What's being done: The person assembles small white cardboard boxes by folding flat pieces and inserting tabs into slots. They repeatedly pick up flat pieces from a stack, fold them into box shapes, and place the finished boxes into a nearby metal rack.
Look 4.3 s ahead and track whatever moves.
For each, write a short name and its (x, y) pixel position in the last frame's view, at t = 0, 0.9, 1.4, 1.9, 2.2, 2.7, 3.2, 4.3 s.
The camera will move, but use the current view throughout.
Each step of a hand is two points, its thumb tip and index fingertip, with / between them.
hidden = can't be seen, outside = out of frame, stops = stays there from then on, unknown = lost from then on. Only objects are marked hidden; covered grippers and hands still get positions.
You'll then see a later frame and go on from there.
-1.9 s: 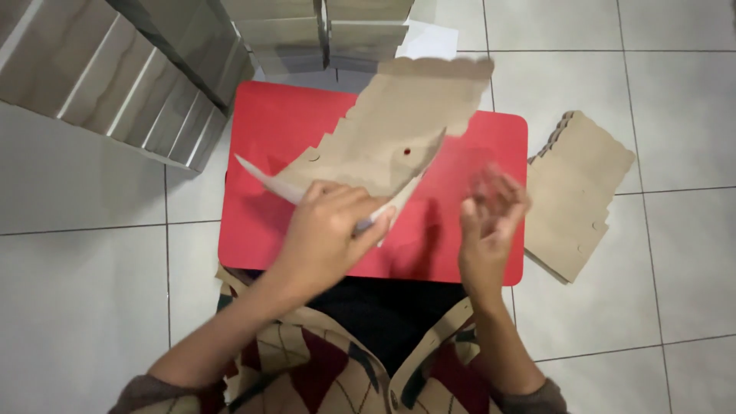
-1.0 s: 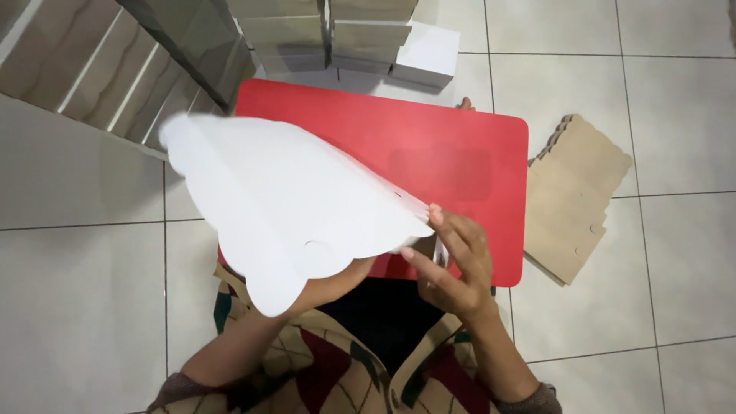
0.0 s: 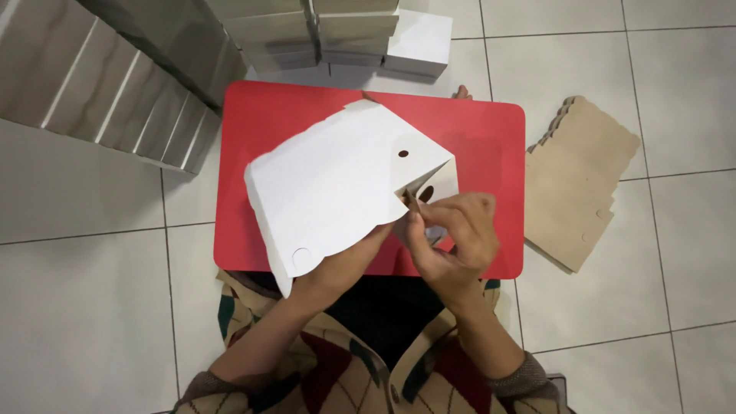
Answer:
white and brown foldable cardboard box: (351, 184) (339, 175) (407, 158) (409, 152) (398, 147) (376, 151) (366, 150) (407, 171)
left hand: (414, 231)/(388, 178) (384, 219)/(375, 202) (393, 233)/(387, 238) (372, 190)/(386, 168) (398, 197)/(402, 188) (409, 202)/(410, 191) (409, 203)/(412, 191) (353, 235)/(352, 247)
right hand: (414, 205)/(416, 210) (439, 215)/(465, 186) (377, 226)/(408, 195) (402, 226)/(404, 224) (405, 223)/(418, 211) (417, 206)/(423, 214) (418, 201)/(422, 210) (489, 138)/(473, 123)

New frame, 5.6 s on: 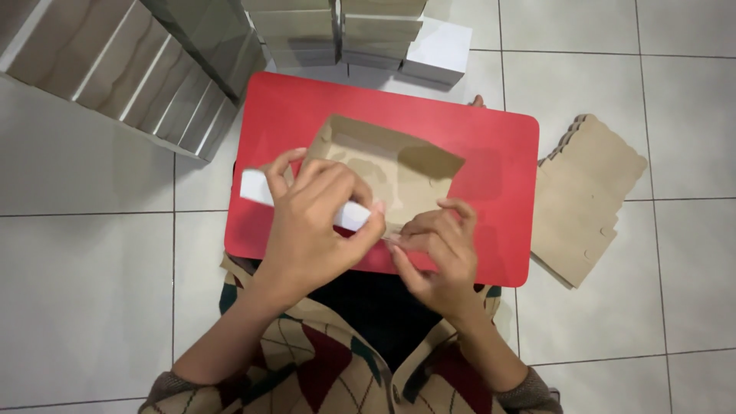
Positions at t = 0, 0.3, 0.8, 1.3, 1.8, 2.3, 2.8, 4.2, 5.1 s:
white and brown foldable cardboard box: (368, 178) (373, 173) (364, 165) (365, 161) (364, 166) (355, 138) (388, 192) (376, 198) (352, 180)
left hand: (378, 203)/(362, 212) (388, 213)/(379, 213) (369, 231)/(392, 208) (383, 233)/(403, 192) (386, 241)/(404, 194) (354, 215)/(368, 189) (378, 287)/(381, 238) (396, 236)/(390, 228) (377, 207)/(376, 197)
right hand: (390, 238)/(401, 245) (405, 218)/(410, 222) (403, 201)/(398, 210) (389, 218)/(403, 210) (394, 216)/(384, 212) (503, 141)/(498, 119) (468, 190)/(471, 163) (453, 231)/(450, 216) (396, 224)/(403, 223)

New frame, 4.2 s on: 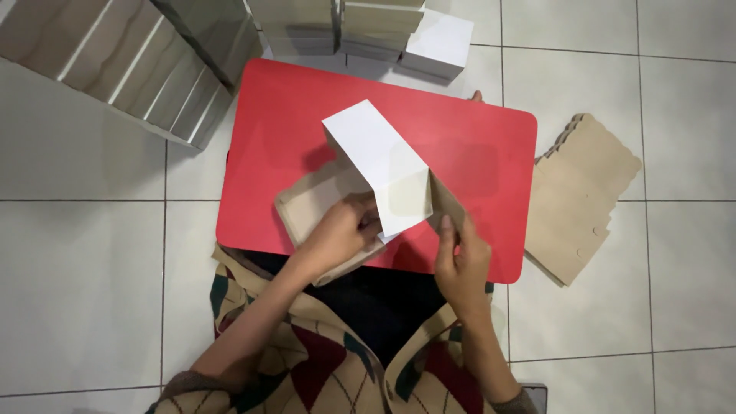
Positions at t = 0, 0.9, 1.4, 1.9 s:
white and brown foldable cardboard box: (374, 190) (350, 170) (359, 160) (371, 147)
left hand: (393, 228)/(387, 220) (375, 198)/(375, 187) (385, 192)/(396, 174) (405, 173)/(403, 155)
right hand: (450, 225)/(448, 210) (394, 215)/(401, 215) (405, 190)/(405, 191) (388, 189)/(457, 128)

